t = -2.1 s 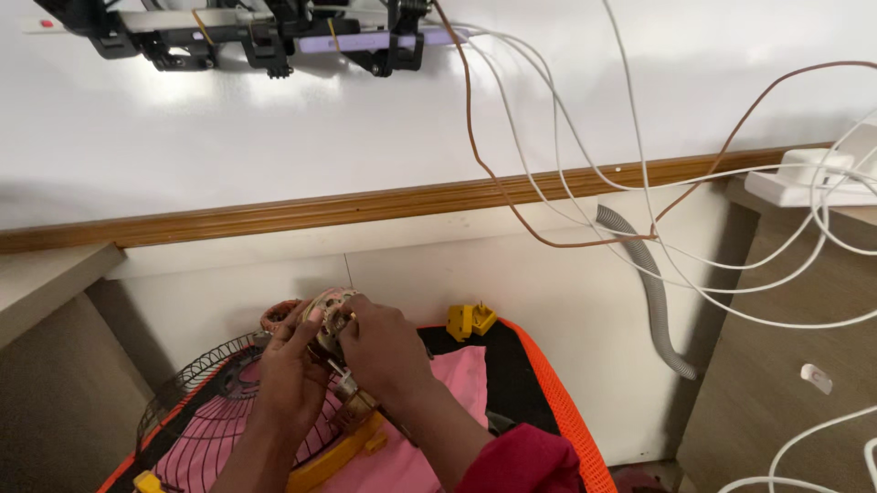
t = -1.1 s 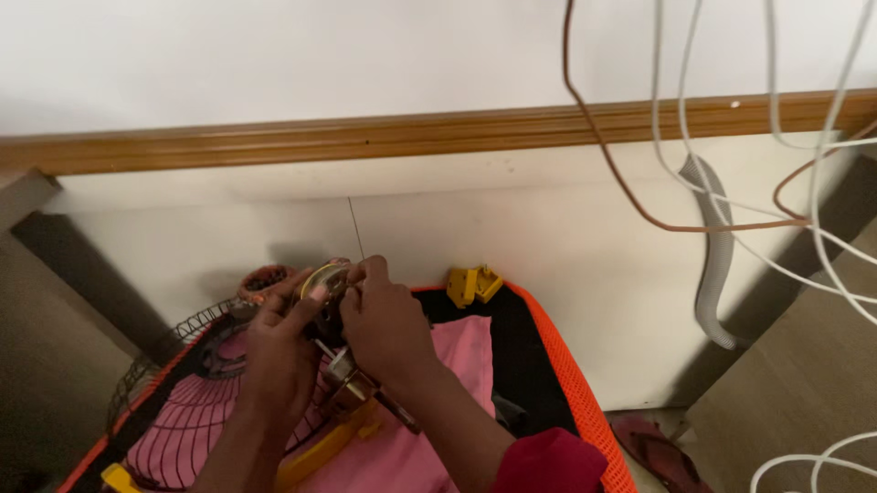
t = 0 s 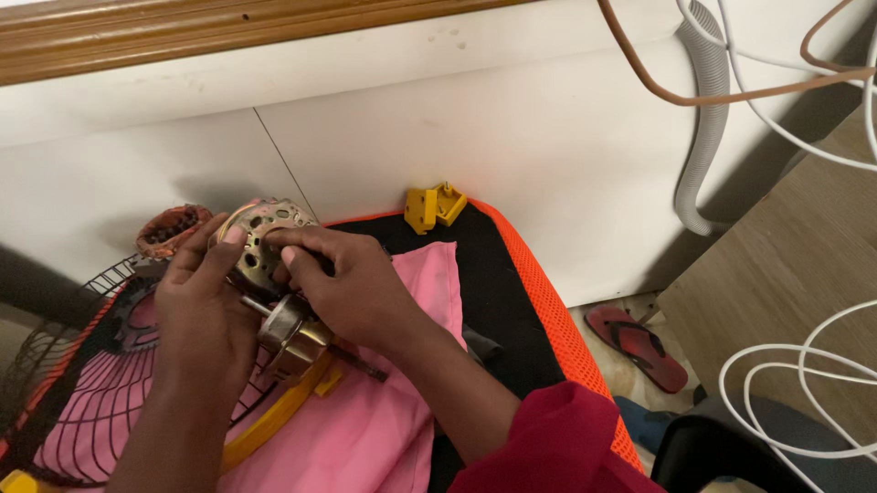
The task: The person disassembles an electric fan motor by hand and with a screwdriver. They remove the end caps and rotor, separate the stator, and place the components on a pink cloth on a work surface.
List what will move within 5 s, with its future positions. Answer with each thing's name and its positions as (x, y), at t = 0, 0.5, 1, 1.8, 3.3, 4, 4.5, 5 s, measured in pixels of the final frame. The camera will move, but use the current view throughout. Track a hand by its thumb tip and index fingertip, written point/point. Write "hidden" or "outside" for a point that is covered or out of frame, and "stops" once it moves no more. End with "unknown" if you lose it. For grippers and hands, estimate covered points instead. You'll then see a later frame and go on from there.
left hand: (231, 234)/(231, 216) (237, 233)/(230, 217) (225, 234)/(218, 215) (235, 230)/(234, 216) (265, 241)/(242, 209) (235, 241)/(223, 218) (239, 233)/(218, 203) (274, 243)/(243, 208)
right hand: (292, 257)/(271, 240) (277, 266)/(276, 233) (284, 265)/(276, 246) (302, 242)/(296, 234) (302, 247)/(303, 233) (324, 222)/(316, 208) (322, 233)/(310, 214) (316, 239)/(299, 223)

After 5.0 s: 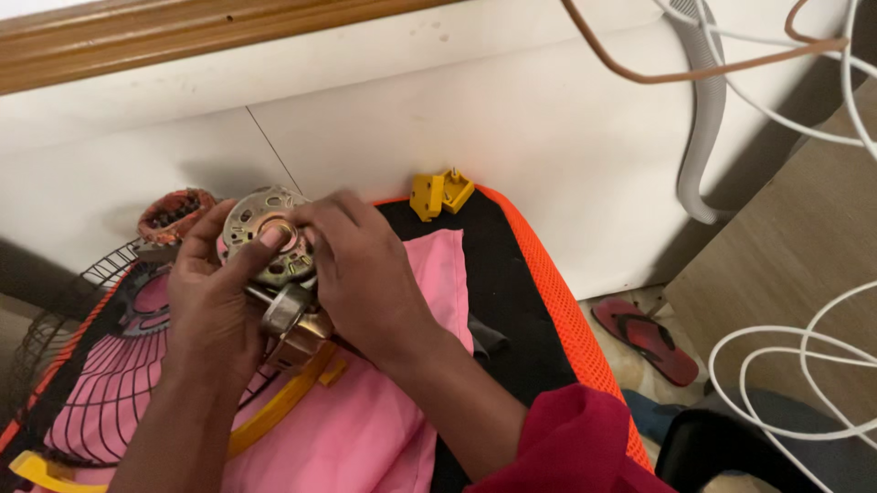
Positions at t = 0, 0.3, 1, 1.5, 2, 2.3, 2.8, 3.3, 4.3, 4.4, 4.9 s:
left hand: (272, 235)/(241, 202) (279, 236)/(241, 200) (280, 243)/(230, 206) (278, 244)/(218, 206) (272, 244)/(220, 208) (265, 245)/(220, 212) (250, 246)/(214, 216) (250, 249)/(216, 219) (246, 251)/(225, 231) stops
right hand: (311, 231)/(294, 214) (310, 237)/(299, 215) (297, 248)/(291, 230) (296, 246)/(292, 222) (292, 254)/(298, 241) (298, 249)/(290, 236) (291, 253)/(290, 239) (303, 239)/(302, 216) (292, 250)/(286, 241) stops

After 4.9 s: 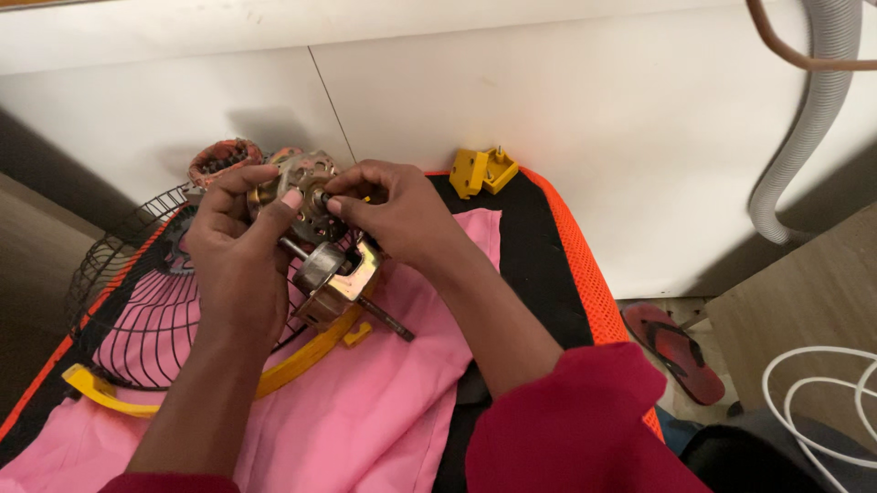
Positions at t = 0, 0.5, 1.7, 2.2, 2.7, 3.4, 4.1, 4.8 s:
round perforated motor housing: (299, 192) (313, 189) (325, 183) (342, 177) (344, 178) (340, 174) (346, 172) (339, 183)
left hand: (289, 198)/(270, 172) (315, 210)/(283, 164) (116, 242)/(79, 211) (74, 258)/(39, 219) (58, 263)/(27, 215) (56, 250)/(37, 195) (318, 175)/(317, 157) (323, 191)/(283, 155)
right hand: (333, 207)/(330, 195) (336, 215)/(343, 151) (328, 211)/(354, 195) (344, 200)/(363, 182) (344, 201)/(365, 184) (337, 196)/(360, 181) (356, 176)/(365, 156) (348, 190)/(354, 159)

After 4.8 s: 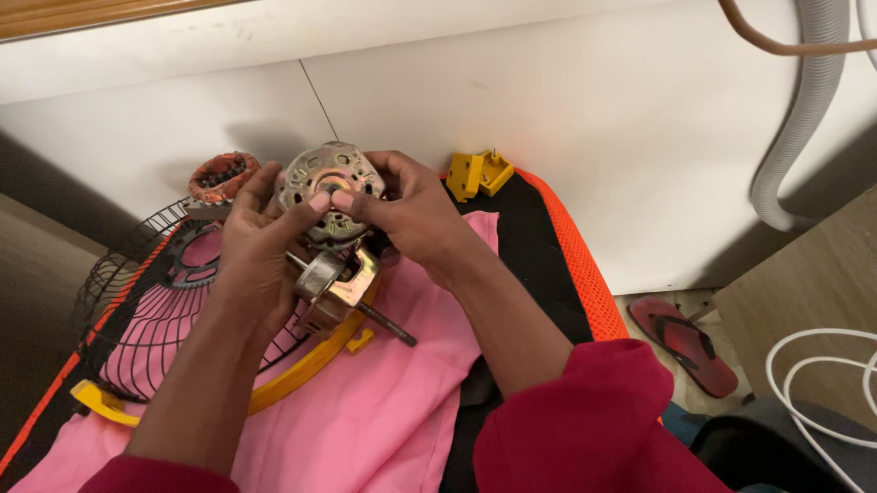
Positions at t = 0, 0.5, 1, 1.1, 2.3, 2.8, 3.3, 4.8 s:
round perforated motor housing: (332, 192) (330, 193) (247, 179) (251, 179) (272, 182) (267, 187) (201, 184) (189, 210)
rotor with shaft and brass end cap: (336, 286) (336, 286) (336, 286) (313, 276) (398, 167) (416, 168) stops
red and black screwdriver: (385, 252) (385, 252) (385, 252) (385, 252) (385, 252) (385, 252) (381, 168) (293, 188)
left hand: (316, 200)/(277, 167) (319, 200)/(289, 162) (215, 181)/(230, 149) (222, 180)/(234, 154) (246, 178)/(229, 152) (255, 187)/(226, 160) (207, 190)/(131, 165) (175, 199)/(127, 188)
right hand: (340, 198)/(346, 167) (340, 190)/(345, 173) (304, 227)/(355, 213) (287, 291)/(329, 240) (406, 199)/(393, 143) (339, 240)/(361, 203) (377, 168)/(400, 155) (344, 186)/(351, 171)

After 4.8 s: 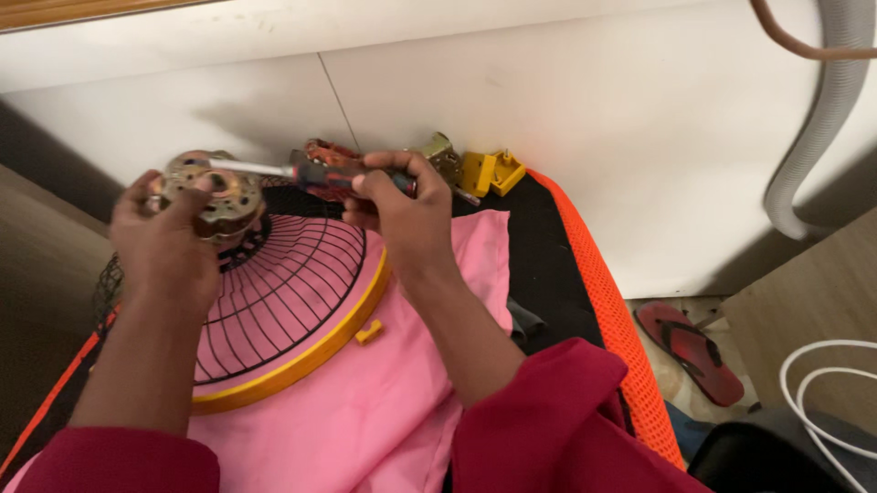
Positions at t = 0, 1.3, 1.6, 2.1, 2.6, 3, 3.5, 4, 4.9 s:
round perforated motor housing: (212, 194) (228, 182) (242, 177) (243, 178) (241, 178) (242, 176) (231, 176) (234, 174) (223, 177)
red and black screwdriver: (318, 175) (363, 199) (372, 200) (373, 203) (370, 200) (371, 200) (367, 196) (371, 192) (361, 181)
left hand: (200, 184)/(154, 170) (249, 188)/(193, 146) (267, 192)/(228, 154) (265, 193)/(236, 159) (263, 191)/(237, 160) (261, 190)/(235, 158) (257, 185)/(230, 156) (254, 184)/(227, 158) (243, 182)/(218, 162)
right hand: (366, 177)/(373, 162) (421, 200)/(430, 189) (431, 186)/(429, 198) (430, 194)/(429, 201) (430, 200)/(436, 196) (427, 184)/(426, 213) (430, 199)/(431, 184) (426, 192)/(433, 189) (415, 163)/(418, 182)

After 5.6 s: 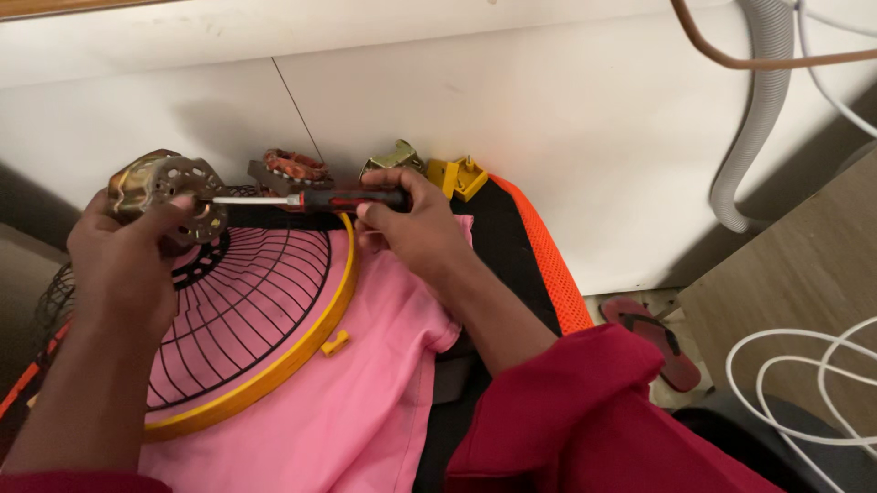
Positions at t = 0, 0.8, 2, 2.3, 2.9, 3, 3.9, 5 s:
round perforated motor housing: (167, 196) (172, 191) (188, 192) (192, 193) (189, 193) (190, 195) (195, 195) (188, 201)
red and black screwdriver: (310, 200) (318, 193) (318, 183) (324, 182) (324, 190) (326, 193) (329, 188) (325, 195)
left hand: (180, 197)/(162, 177) (141, 178)/(150, 165) (157, 169)/(168, 171) (166, 170)/(178, 167) (159, 172)/(173, 171) (161, 172)/(175, 170) (173, 175)/(183, 170) (209, 204)/(176, 179)
right hand: (358, 203)/(364, 180) (380, 174)/(387, 177) (380, 179)/(386, 158) (376, 173)/(386, 159) (380, 180)/(394, 177) (380, 176)/(392, 184) (381, 160)/(393, 182) (379, 186)/(387, 167)

